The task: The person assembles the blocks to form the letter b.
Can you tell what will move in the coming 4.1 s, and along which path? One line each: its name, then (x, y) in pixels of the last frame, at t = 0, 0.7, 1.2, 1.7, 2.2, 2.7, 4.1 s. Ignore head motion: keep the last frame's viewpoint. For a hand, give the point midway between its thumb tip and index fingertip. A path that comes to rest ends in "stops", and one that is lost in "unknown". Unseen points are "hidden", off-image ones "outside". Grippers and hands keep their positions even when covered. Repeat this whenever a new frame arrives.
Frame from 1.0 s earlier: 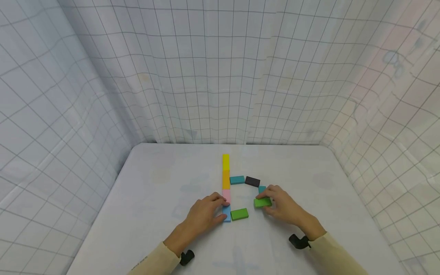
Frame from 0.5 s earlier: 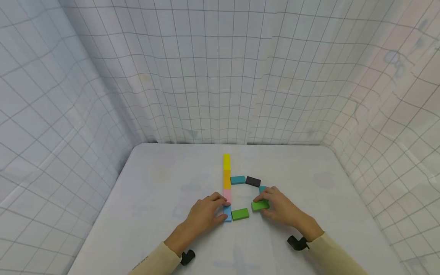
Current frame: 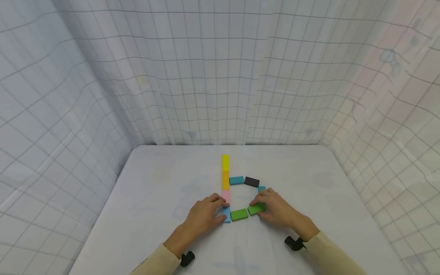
right hand: (248, 209) (246, 210) (247, 203) (255, 195) (254, 195) (250, 189) (251, 192)

